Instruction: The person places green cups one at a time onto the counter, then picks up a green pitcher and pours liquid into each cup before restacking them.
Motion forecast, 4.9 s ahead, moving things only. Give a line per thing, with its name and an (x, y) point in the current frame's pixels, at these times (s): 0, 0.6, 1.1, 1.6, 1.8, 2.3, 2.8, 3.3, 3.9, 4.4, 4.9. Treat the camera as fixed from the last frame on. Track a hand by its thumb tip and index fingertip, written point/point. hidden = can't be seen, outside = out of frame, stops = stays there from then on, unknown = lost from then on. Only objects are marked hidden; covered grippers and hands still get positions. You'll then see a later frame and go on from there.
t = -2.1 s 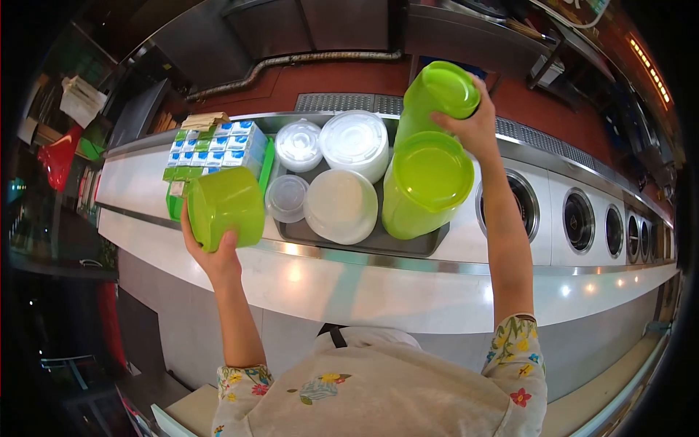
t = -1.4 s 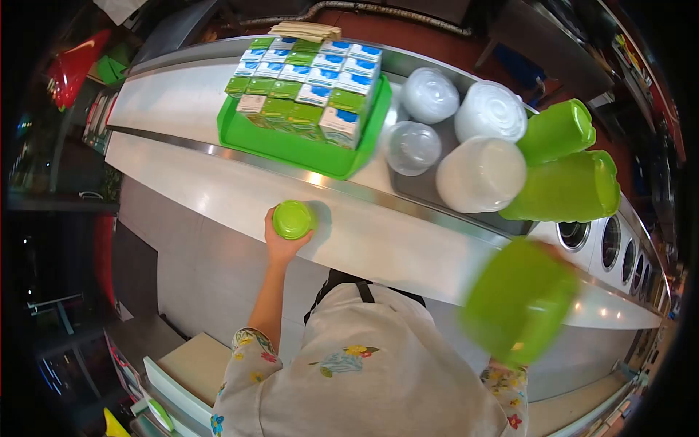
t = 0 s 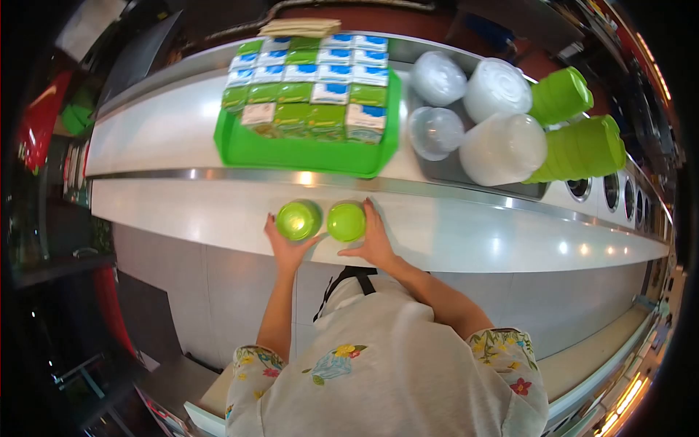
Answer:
small green cup: (569, 92) (569, 92) (573, 90) (588, 63) (565, 137) (426, 230) (412, 226) (399, 222) stops
small green cup: hidden hidden hidden (562, 91) (569, 89) (653, 139) (465, 251) (440, 226) stops
left hand: (314, 235)/(272, 214) (545, 117)/(540, 84) (583, 117)/(575, 68) (602, 87)/(594, 35) (590, 171)/(570, 91) (439, 243)/(418, 213) unknown
right hand: (341, 245)/(365, 203) (598, 199)/(594, 191) (558, 116)/(577, 87) (559, 108)/(570, 81) (565, 103)/(576, 78) (650, 144)/(661, 141) (458, 275)/(480, 225) (429, 244)/(455, 209) (432, 246)/(463, 213) (581, 175)/(585, 171) (542, 128)/(557, 96)

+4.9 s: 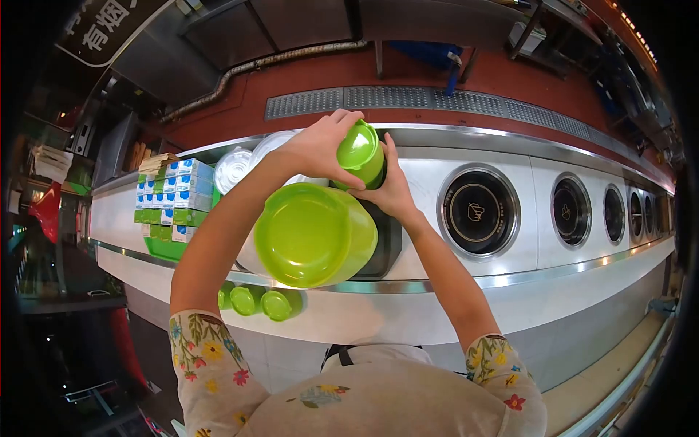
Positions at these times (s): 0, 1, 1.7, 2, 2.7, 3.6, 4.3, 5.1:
small green cup: (359, 150) (219, 346) (323, 313) (321, 310) stops
small green cup: hidden (369, 130) (371, 338) (365, 320) (360, 312) stops
small green cup: hidden hidden (366, 136) (366, 136) (366, 136) (362, 170) (175, 200) (418, 314)
small green cup: hidden hidden hidden hidden hidden hidden (352, 159) (471, 309)
left hand: (357, 184)/(363, 118) (224, 383)/(194, 310) (328, 329)/(316, 298) (329, 325)/(315, 292) (242, 314)/(229, 305) (348, 191)/(379, 146) (167, 220)/(145, 194) (421, 334)/(427, 304)
right hand: (350, 193)/(387, 132) (362, 160)/(383, 104) (358, 348)/(392, 324) (352, 329)/(383, 306) (408, 314)/(417, 298) (365, 195)/(387, 151) (348, 187)/(360, 138) (463, 330)/(497, 291)

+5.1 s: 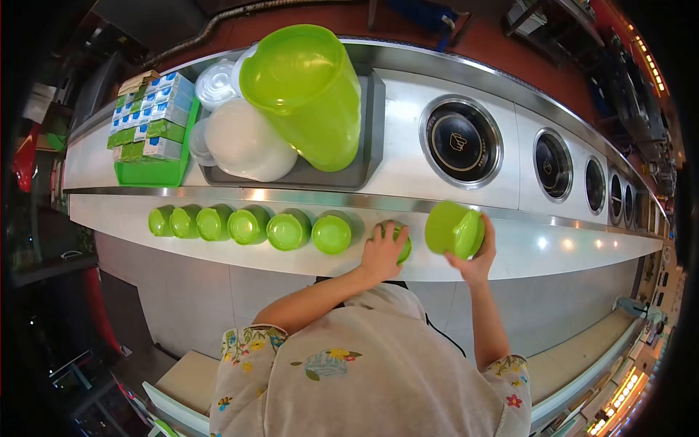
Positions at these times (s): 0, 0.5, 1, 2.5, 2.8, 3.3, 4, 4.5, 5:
small green cup: (333, 233) (333, 233) (337, 232) (381, 239) hidden hidden hidden hidden hidden
small green cup: (394, 244) (380, 234) (380, 236) (328, 255) (379, 249) (386, 236) (387, 238) (357, 238) (349, 237)
small green cup: (454, 231) (426, 245) (421, 241) hidden hidden hidden hidden hidden hidden
left hand: (397, 264)/(405, 229) (387, 252)/(388, 216) (362, 254)/(348, 213) (340, 273)/(325, 229) (384, 271)/(386, 226) (391, 257)/(401, 217) (389, 245)/(364, 207) (339, 245)/(320, 219) (298, 255)/(294, 216)
right hand: (446, 253)/(481, 213) (415, 260)/(443, 229) (409, 256)/(438, 225) (367, 259)/(400, 222) (375, 258)/(399, 219) (392, 253)/(401, 218) (400, 236)/(402, 220) (367, 238)/(375, 218) (331, 264)/(365, 217)

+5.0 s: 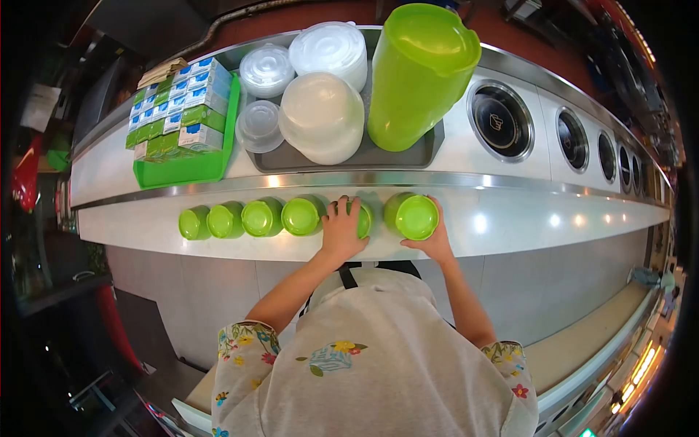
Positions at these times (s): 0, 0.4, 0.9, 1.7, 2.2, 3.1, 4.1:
small green cup: (262, 216) (262, 216) (262, 216) (262, 216) (262, 216) (262, 216) (212, 230)
small green cup: (303, 215) (303, 215) (303, 215) (308, 212) (285, 241) (333, 217) (309, 219)
small green cup: (354, 219) (344, 229) (372, 222) (364, 221) (359, 219) hidden hidden
small green cup: (414, 216) (388, 221) hidden hidden hidden hidden hidden
left hand: (364, 240)/(358, 199) (356, 255)/(351, 199) (376, 237)/(385, 198) (322, 228)/(309, 189) (293, 266)/(273, 218) (345, 241)/(344, 197) (226, 248)/(205, 210)
right hand: (401, 243)/(428, 195) (371, 248)/(396, 198) (364, 248)/(391, 195) (362, 250)/(384, 196) (351, 248)/(376, 197) (333, 252)/(352, 195) (307, 251)/(310, 214)

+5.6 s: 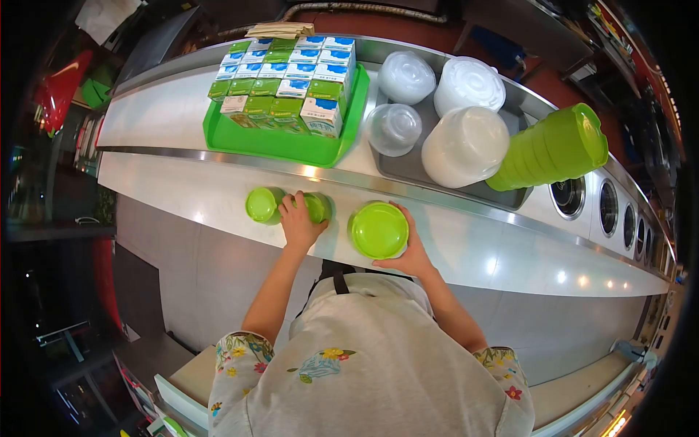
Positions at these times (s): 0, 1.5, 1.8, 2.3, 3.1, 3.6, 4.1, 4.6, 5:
small green cup: (264, 204) (264, 204) (264, 204) (264, 204) (266, 207) (385, 234) (392, 233) (385, 238) (425, 248)
small green cup: (312, 208) (391, 231) (389, 228) (391, 232) (383, 233) hidden hidden hidden hidden
left hand: (326, 223)/(305, 191) (401, 254)/(400, 199) (401, 250)/(396, 197) (325, 222)/(293, 174) (281, 217)/(248, 195) (401, 267)/(388, 189) (397, 262)/(402, 199) (391, 268)/(370, 195) (442, 276)/(430, 207)
right hand: (374, 263)/(397, 203) (377, 258)/(397, 203) (377, 259)/(409, 200) (373, 256)/(387, 212) (371, 250)/(383, 205) (373, 252)/(386, 208) (373, 251)/(391, 206) (370, 245)/(379, 216) (404, 248)/(416, 221)

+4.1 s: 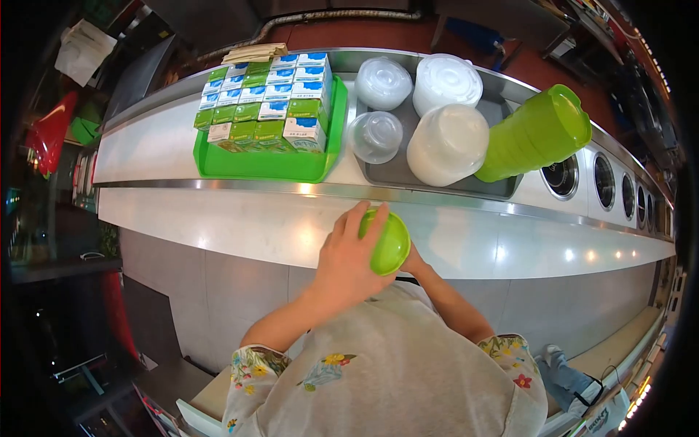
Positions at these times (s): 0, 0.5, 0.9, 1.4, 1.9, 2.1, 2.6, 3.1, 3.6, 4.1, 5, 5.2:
small green cup: (382, 240) (380, 244) (421, 248) (507, 260) (488, 264) (469, 258) (480, 252) (520, 268) (628, 233) (652, 152) (557, 55) (546, 49)
left hand: (390, 268)/(387, 207) (387, 273)/(358, 206) (438, 275)/(417, 211) (530, 278)/(529, 224) (513, 285)/(512, 223) (498, 283)/(497, 216) (500, 281)/(500, 208) (542, 285)/(552, 218) (640, 261)/(651, 190) (655, 180)/(662, 121) (570, 83)/(565, 36) (561, 78)/(555, 31)
right hand: (371, 258)/(383, 212) (368, 252)/(373, 223) (403, 250)/(411, 222) (481, 247)/(488, 223) (477, 255)/(487, 224) (475, 260)/(487, 224) (470, 256)/(484, 219) (492, 256)/(496, 231) (538, 233)/(542, 215) (560, 165)/(561, 156) (508, 116)/(515, 97) (505, 117)/(513, 97)

